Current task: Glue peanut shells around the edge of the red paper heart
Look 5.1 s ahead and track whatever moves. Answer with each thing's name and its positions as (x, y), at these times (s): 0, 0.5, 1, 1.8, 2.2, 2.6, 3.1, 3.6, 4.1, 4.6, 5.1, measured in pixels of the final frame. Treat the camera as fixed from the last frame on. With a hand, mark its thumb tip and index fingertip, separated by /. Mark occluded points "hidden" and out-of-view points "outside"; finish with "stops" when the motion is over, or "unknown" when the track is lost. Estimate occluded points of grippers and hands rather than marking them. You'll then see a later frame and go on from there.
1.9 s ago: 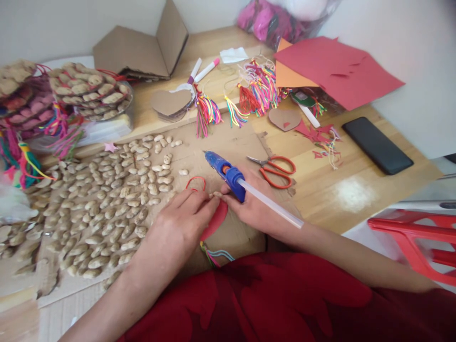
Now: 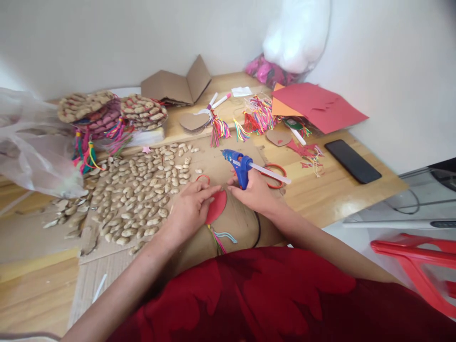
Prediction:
blue hot glue gun: (239, 164) (227, 169) (226, 169) (228, 170) (233, 168) (231, 170) stops
left hand: (209, 196)/(222, 190) (208, 190)/(220, 183) (204, 197)/(215, 176) (214, 196)/(218, 168) (213, 197)/(220, 181) (215, 196)/(226, 181) (216, 196)/(225, 183) (215, 196)/(224, 186) (216, 196)/(225, 187) (211, 197)/(224, 189) (209, 196)/(219, 180)
right hand: (230, 186)/(231, 175) (223, 187)/(223, 181) (223, 188)/(223, 184) stops

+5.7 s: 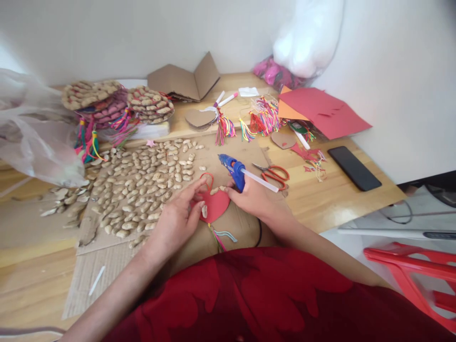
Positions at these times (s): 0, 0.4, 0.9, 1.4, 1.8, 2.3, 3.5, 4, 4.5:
blue hot glue gun: (234, 169) (235, 168) (242, 169) (240, 172) (242, 169) (244, 168) (194, 183) (193, 194) (196, 193)
left hand: (203, 202)/(206, 178) (196, 200)/(199, 179) (197, 203)/(200, 180) (203, 207)/(206, 182) (203, 209)/(208, 182) (194, 207)/(195, 200) (174, 224)/(179, 211) (166, 238)/(182, 230) (169, 240)/(186, 233)
right hand: (226, 187)/(230, 181) (225, 187)/(230, 183) (230, 190)/(236, 185) (233, 190)/(236, 186) (231, 188)/(238, 182) (232, 187)/(241, 179) (183, 216)/(183, 212) (185, 227)/(184, 227) (186, 234)/(188, 219)

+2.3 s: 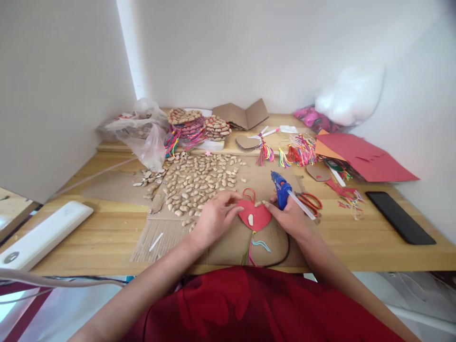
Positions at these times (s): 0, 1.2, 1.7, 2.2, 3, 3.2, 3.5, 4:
blue hot glue gun: (281, 187) (257, 183) (255, 189) (254, 191) (252, 192) (253, 191) (254, 192) (251, 195)
left hand: (239, 206)/(241, 201) (231, 210)/(237, 202) (222, 220)/(241, 214) (220, 223)/(241, 218) (227, 219)/(232, 212) (226, 222)/(235, 215) (223, 225)/(237, 222) (231, 225)/(231, 206)
right hand: (267, 201)/(276, 196) (244, 204)/(246, 201) (244, 212)/(245, 211) (241, 218)/(245, 208) (233, 219)/(241, 206) (233, 217)/(241, 206) (237, 221)/(244, 208) (232, 220)/(238, 212)

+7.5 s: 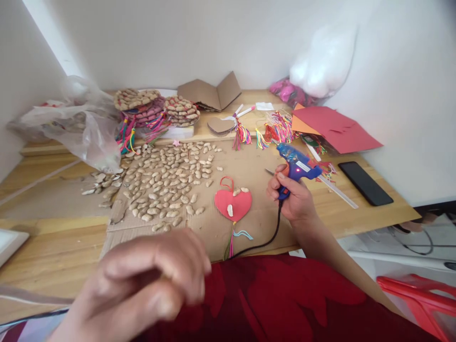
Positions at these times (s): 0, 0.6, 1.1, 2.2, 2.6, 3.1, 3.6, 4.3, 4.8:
blue hot glue gun: (296, 165) (286, 169) (281, 169) (276, 171) (275, 170) (274, 171) (272, 172) (260, 178) (260, 179)
peanut shell half: (230, 210) (230, 210) (230, 210) (223, 204) (219, 199) (223, 194) (223, 194) (227, 191) (230, 192)
right hand: (277, 175)/(280, 172) (267, 177)/(270, 175) (264, 178)/(268, 176) (261, 181)/(263, 179) (260, 181)/(262, 179) (259, 182)/(261, 180) (257, 182)/(260, 180) (249, 190)/(251, 188) (250, 191)/(251, 191)

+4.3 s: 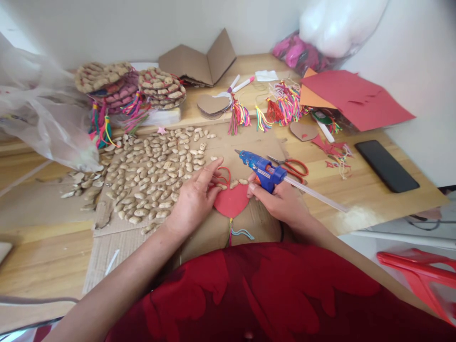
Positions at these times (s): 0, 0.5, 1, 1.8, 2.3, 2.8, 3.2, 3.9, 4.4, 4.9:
blue hot glue gun: (261, 170) (260, 171) (260, 170) (261, 170) (262, 170) (268, 166) (255, 168) (252, 166) (256, 193) (252, 198)
peanut shell half: (222, 186) (225, 187) (224, 185) (226, 186) (224, 188) (221, 187) (230, 192) (221, 195) (191, 182) (189, 184)
left hand: (219, 186)/(222, 160) (219, 184)/(228, 159) (206, 176)/(214, 154) (226, 188)/(229, 186) (224, 193)/(225, 191) (219, 187)/(221, 188) (226, 195)/(228, 192) (223, 197)/(224, 191) (191, 187)/(198, 190) (186, 188)/(196, 189)
right hand: (247, 185)/(250, 182) (248, 185)/(250, 185) (248, 184)/(249, 183) (248, 185)/(250, 181) (248, 183)/(250, 181) (251, 180)/(253, 177) (233, 191)/(240, 186) (225, 187)/(232, 187) (241, 214)/(239, 218) (240, 218)/(234, 220)

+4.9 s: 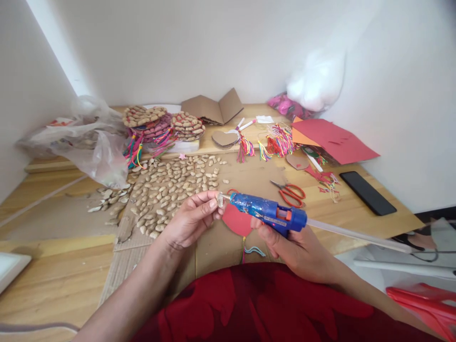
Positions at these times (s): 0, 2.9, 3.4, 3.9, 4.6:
right hand: (259, 227)/(253, 230) (256, 226)/(261, 235) (256, 231)/(252, 232) (256, 221)/(257, 232) (254, 233)/(251, 234)

